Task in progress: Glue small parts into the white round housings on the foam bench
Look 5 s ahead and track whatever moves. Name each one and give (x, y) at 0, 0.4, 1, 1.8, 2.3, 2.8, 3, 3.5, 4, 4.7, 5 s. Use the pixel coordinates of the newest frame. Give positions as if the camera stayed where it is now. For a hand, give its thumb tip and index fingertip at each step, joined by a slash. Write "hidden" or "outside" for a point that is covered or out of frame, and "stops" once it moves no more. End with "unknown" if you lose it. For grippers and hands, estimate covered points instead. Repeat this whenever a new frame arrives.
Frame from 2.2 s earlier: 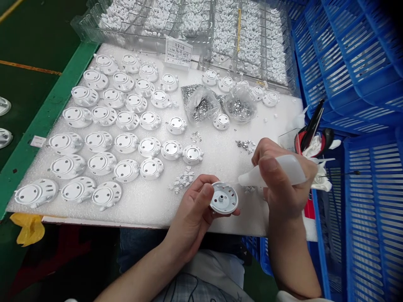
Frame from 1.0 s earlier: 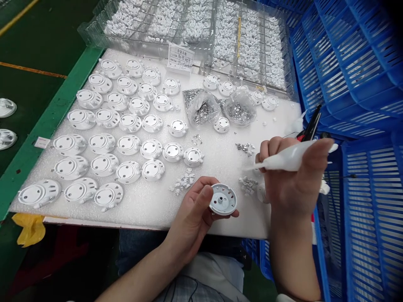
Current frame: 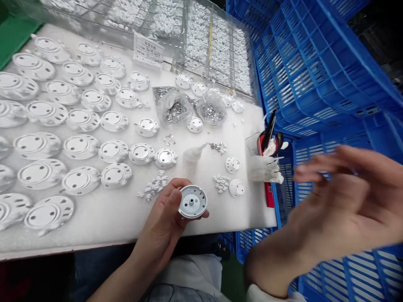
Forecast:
white round housing: (192, 202) (194, 202) (193, 204) (194, 204) (193, 204) (194, 204) (193, 204) (193, 204) (195, 201) (210, 209) (205, 207)
thin metal rod: hidden (291, 172) (243, 175) (223, 181) (233, 180) (222, 183) (231, 181) (232, 184) (255, 183) (287, 181) (287, 181)
left hand: (185, 182)/(191, 191) (189, 184)/(193, 191) (190, 188)/(192, 195) (194, 187)/(194, 193) (192, 186)/(193, 194) (193, 186)/(193, 192) (193, 185)/(193, 193) (193, 186)/(193, 193) (193, 183)/(193, 190) (216, 214)/(209, 200) (210, 218)/(208, 199)
right hand: (339, 166)/(343, 150) (288, 164)/(287, 171) (288, 159)/(272, 169) (259, 165)/(244, 174) (267, 163)/(255, 172) (260, 170)/(247, 177) (268, 166)/(255, 174) (273, 170)/(256, 178) unknown

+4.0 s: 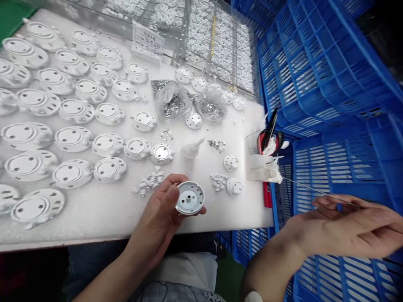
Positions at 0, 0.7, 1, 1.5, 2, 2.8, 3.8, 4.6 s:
white round housing: (190, 198) (205, 207) (200, 205) (194, 203) (190, 202) (193, 203) (192, 210) (193, 212)
thin metal rod: (254, 181) (285, 181) stops
small white plastic part: hidden hidden hidden hidden hidden (210, 189) (196, 208) (198, 211)
left hand: (187, 180)/(189, 187) (211, 212)/(204, 197) (204, 216)/(203, 196) (197, 204)/(199, 198) (195, 202)/(192, 196) (196, 202)/(196, 200) (193, 205)/(200, 205) (192, 207)/(199, 207)

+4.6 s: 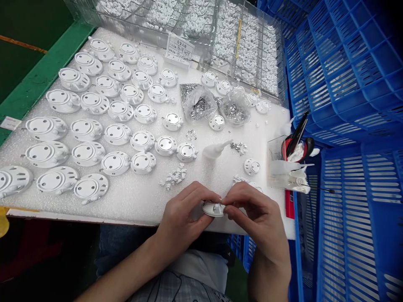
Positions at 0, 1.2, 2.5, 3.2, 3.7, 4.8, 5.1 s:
white round housing: (213, 209) (213, 207) (218, 211) (219, 212) (219, 216) (218, 215) (214, 210)
translucent glue bottle: (213, 154) (213, 154) (213, 154) (213, 154) (213, 154) (214, 155) (271, 154)
left hand: (212, 204)/(221, 205) (217, 210)/(222, 205) (224, 221)/(229, 207) (223, 223)/(232, 209) (225, 232)/(232, 214) (226, 232)/(229, 210) (224, 226)/(217, 201)
right hand: (220, 206)/(221, 206) (220, 209)/(224, 211) (226, 207)/(224, 208) (225, 207)/(228, 207) (227, 209)/(224, 215) (213, 158)/(219, 145) (256, 157)/(258, 150)

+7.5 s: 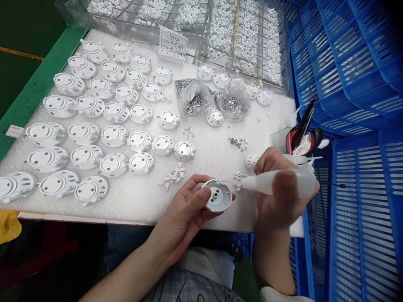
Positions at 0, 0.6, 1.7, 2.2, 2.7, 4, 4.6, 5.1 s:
white round housing: (217, 196) (215, 196) (217, 195) (217, 196) (217, 196) (212, 194) (214, 195) (221, 204)
translucent glue bottle: (277, 183) (239, 152) (228, 159) stops
thin metal rod: (326, 185) (326, 185) (333, 180) (296, 189) (245, 184) (315, 195) (358, 194) hidden
left hand: (218, 182)/(212, 185) (219, 183)/(213, 186) (225, 184)/(219, 187) (224, 186)/(216, 187) (222, 184)/(211, 185) (209, 176)/(213, 186) (210, 177)/(215, 184) (230, 215)/(226, 191)
right hand: (279, 169)/(273, 196) (226, 156)/(229, 149) (329, 171)/(324, 180) (363, 185)/(334, 205) (297, 168)/(280, 182) (371, 190)/(319, 185) outside/(384, 210) (327, 228)/(299, 211)

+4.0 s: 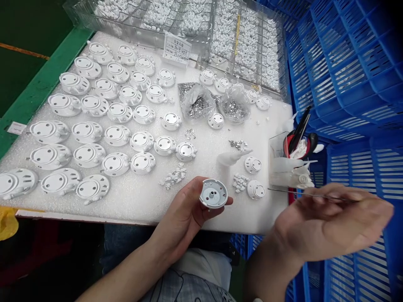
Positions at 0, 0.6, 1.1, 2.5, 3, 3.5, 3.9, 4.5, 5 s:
white round housing: (213, 194) (215, 194) (222, 203) (134, 193) stops
translucent glue bottle: (229, 161) (229, 161) (229, 161) (229, 161) (229, 161) (229, 161) (229, 161) (209, 166) (208, 166)
thin metal rod: (312, 195) (350, 196) hidden hidden hidden (320, 186) stops
white round housing: (256, 190) (256, 190) (256, 190) (256, 190) (256, 190) (219, 216) (206, 211) (196, 210) (197, 213)
left hand: (213, 176)/(214, 186) (213, 177)/(216, 185) (232, 214)/(227, 191) (141, 237)/(156, 227) (205, 210)/(220, 210) (210, 216)/(224, 187) (204, 207)/(210, 201) (202, 211)/(199, 207) (199, 210)/(199, 208)
right hand: (363, 191)/(315, 187) outside/(375, 212) (323, 227)/(297, 211) (273, 201)/(277, 197) (248, 193)/(258, 181) (219, 233)/(224, 203) (236, 209)/(233, 196) (205, 170)/(203, 164) (238, 152)/(236, 152)

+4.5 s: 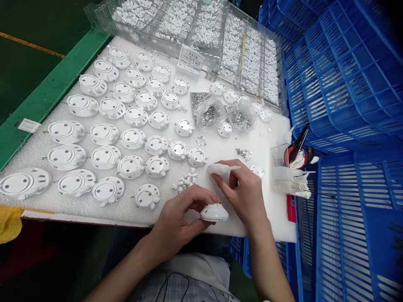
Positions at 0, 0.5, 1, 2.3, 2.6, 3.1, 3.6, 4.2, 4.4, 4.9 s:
tiny metal pin: hidden hidden (248, 161) (235, 205) (237, 206) (236, 204) (228, 215) (225, 214) (223, 213) (222, 211)
left hand: (217, 215)/(215, 210) (213, 214)/(216, 212) (217, 215)/(215, 213) (213, 207)/(220, 209) (212, 208)/(219, 210) (213, 208)/(220, 211) (217, 207)/(222, 211) (208, 209)/(220, 208) stops
right hand: (216, 175)/(214, 169) (245, 159)/(243, 159) (251, 162)/(250, 163) (239, 207)/(234, 208) (243, 207)/(239, 209) (240, 206)/(234, 207) (230, 215)/(229, 218) (225, 214)/(224, 217) stops

